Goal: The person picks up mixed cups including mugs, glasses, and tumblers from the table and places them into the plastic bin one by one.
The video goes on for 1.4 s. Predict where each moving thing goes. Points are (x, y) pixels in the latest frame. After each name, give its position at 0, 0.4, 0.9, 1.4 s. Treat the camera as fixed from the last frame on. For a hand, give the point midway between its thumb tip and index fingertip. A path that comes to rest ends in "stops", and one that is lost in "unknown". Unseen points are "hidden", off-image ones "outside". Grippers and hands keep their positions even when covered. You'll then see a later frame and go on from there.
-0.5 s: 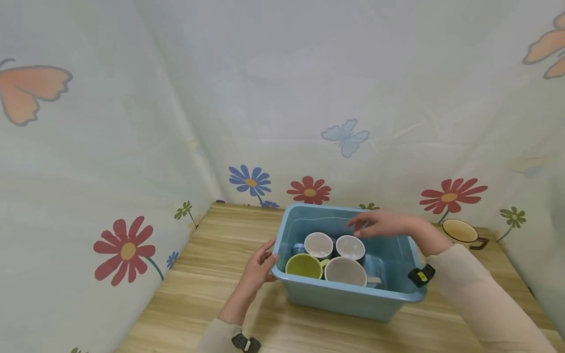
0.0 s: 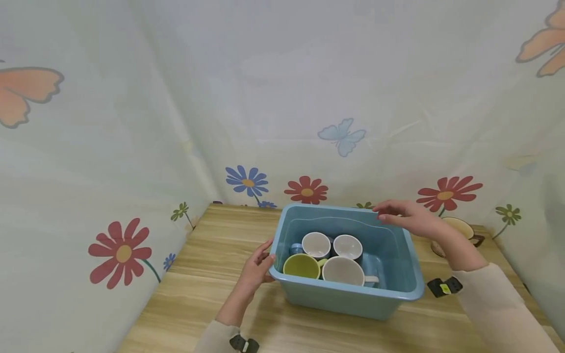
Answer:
right hand: (367, 215) (401, 208) (444, 204) (451, 209)

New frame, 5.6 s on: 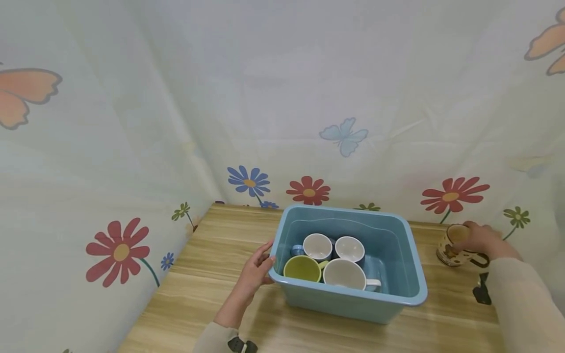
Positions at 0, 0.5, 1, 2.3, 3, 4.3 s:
cream patterned mug with brown handle: (455, 245) (454, 244) (455, 241) (452, 229) (432, 221) (386, 230)
right hand: (449, 235) (448, 232) (450, 230) (445, 214) (425, 207) (373, 218)

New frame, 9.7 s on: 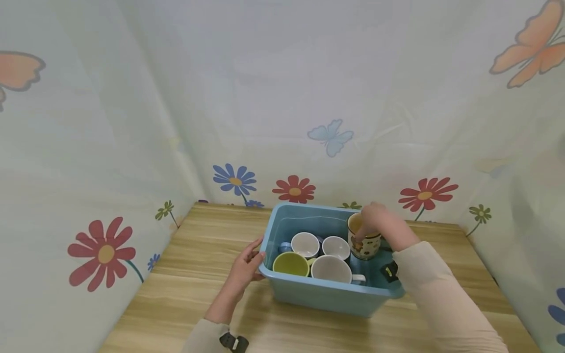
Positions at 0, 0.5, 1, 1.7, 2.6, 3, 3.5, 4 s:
cream patterned mug with brown handle: (364, 237) (363, 238) (361, 249) (361, 255) (359, 260) (361, 263) stops
right hand: (353, 231) (354, 234) (354, 242) (353, 248) (352, 254) unknown

